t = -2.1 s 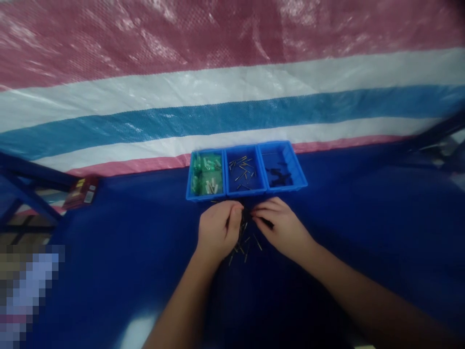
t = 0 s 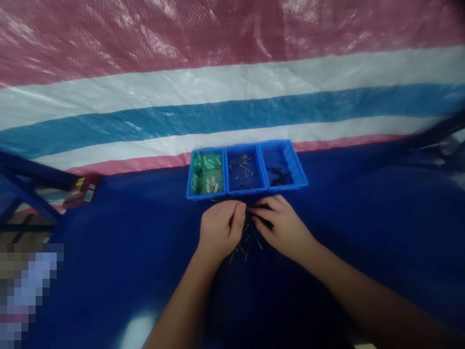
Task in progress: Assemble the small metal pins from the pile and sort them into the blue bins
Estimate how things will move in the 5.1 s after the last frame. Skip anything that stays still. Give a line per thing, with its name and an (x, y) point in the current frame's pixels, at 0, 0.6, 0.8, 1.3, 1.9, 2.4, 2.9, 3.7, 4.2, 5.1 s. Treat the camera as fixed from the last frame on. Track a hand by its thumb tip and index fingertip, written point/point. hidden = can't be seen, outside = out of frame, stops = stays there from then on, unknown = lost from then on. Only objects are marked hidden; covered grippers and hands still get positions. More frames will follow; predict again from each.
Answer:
left hand: (240, 207)/(245, 209) (241, 207)/(245, 210) (242, 208)/(246, 210) (242, 206)/(246, 208) (245, 207)/(249, 209) (245, 207)/(248, 209) (253, 213)/(254, 210) (252, 216)/(253, 215) (245, 210)/(245, 211) (244, 208)/(245, 203)
right hand: (257, 217)/(247, 213) (255, 218)/(250, 215) (256, 216)/(250, 215) (254, 217)/(249, 215) (253, 216)/(250, 215) (263, 209)/(265, 210) (262, 202)/(262, 204) (263, 200)/(258, 203) (258, 206)/(257, 206) (257, 208)/(258, 204)

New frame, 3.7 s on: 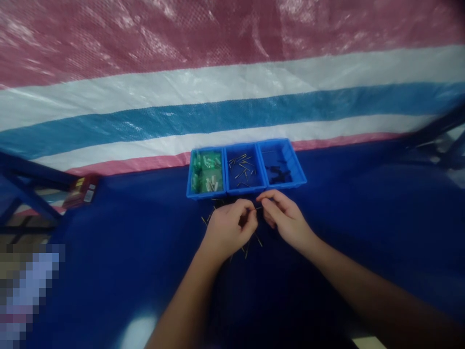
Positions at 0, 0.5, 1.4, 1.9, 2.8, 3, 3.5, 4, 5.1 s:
left hand: (252, 214)/(252, 213) (245, 209)/(245, 209) (244, 207)/(244, 202) (245, 206)/(246, 207) (248, 207)/(248, 199) (246, 205)/(247, 204) (249, 207)/(248, 205) (251, 208)/(252, 202) (251, 207)/(253, 205)
right hand: (262, 198)/(258, 202) (258, 205)/(256, 204) stops

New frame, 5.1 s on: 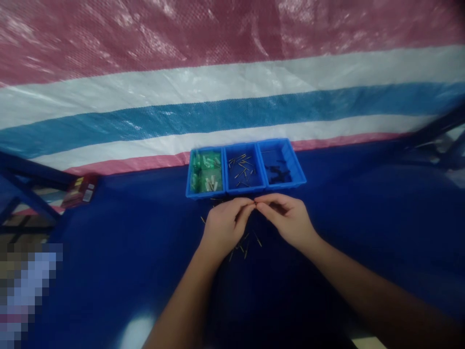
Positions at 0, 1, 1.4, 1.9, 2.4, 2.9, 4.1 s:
left hand: (250, 207)/(252, 205) (252, 208)/(254, 204) (250, 207)/(250, 209) (252, 208)/(254, 203) (253, 208)/(248, 216) (258, 213)/(257, 206) (256, 215)/(259, 208)
right hand: (257, 205)/(256, 200) (258, 205)/(257, 200) (257, 207)/(255, 202) (258, 204)/(257, 200) (256, 209)/(253, 204) (258, 205)/(256, 205) (263, 198)/(267, 225)

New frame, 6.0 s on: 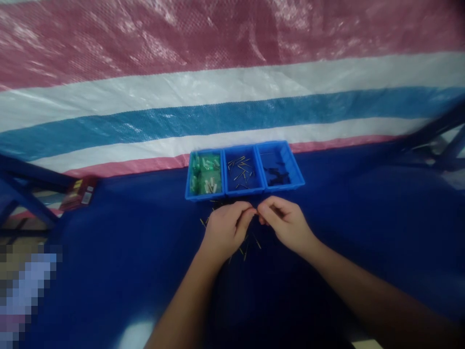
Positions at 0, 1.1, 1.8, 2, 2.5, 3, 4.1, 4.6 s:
left hand: (252, 212)/(252, 212) (254, 214)/(255, 212) (254, 212)/(252, 214) (251, 210)/(249, 216) (254, 213)/(253, 215) (251, 212)/(254, 208) (244, 205)/(246, 206) (245, 206)/(246, 207)
right hand: (258, 205)/(259, 217) (261, 203)/(266, 227) (260, 204)/(262, 222) (257, 206)/(255, 213) (255, 215)/(254, 212) (262, 204)/(263, 203) (264, 194)/(256, 193) (259, 212)/(254, 213)

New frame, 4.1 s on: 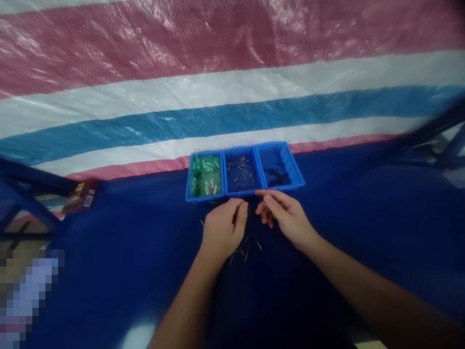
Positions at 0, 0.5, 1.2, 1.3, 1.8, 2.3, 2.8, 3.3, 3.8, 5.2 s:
left hand: (243, 207)/(246, 207) (245, 207)/(246, 209) (251, 211)/(251, 204) (250, 211)/(252, 204) (252, 211)/(252, 211) (252, 211)/(252, 206) (250, 210)/(250, 212) (251, 211)/(252, 208) (254, 214)/(256, 208) (254, 214)/(255, 209)
right hand: (264, 195)/(255, 195) (259, 214)/(254, 214) (258, 211)/(256, 207) (257, 211)/(257, 206) (258, 206)/(258, 204) (258, 207)/(255, 205) (257, 210)/(255, 206) (258, 205)/(256, 209) stops

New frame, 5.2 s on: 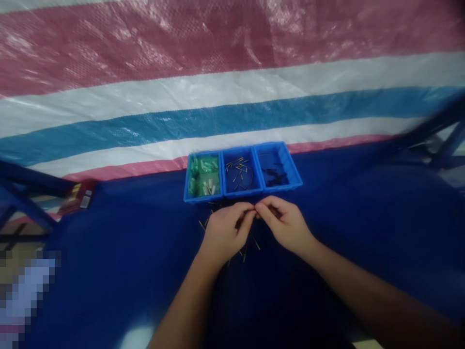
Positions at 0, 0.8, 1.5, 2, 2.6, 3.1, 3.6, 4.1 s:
right hand: (257, 205)/(256, 212) (256, 207)/(254, 206) (258, 205)/(257, 205) (257, 208)/(257, 201) (256, 207)/(257, 208) (278, 187)/(279, 186) (261, 208)/(258, 206) (259, 216)/(256, 216)

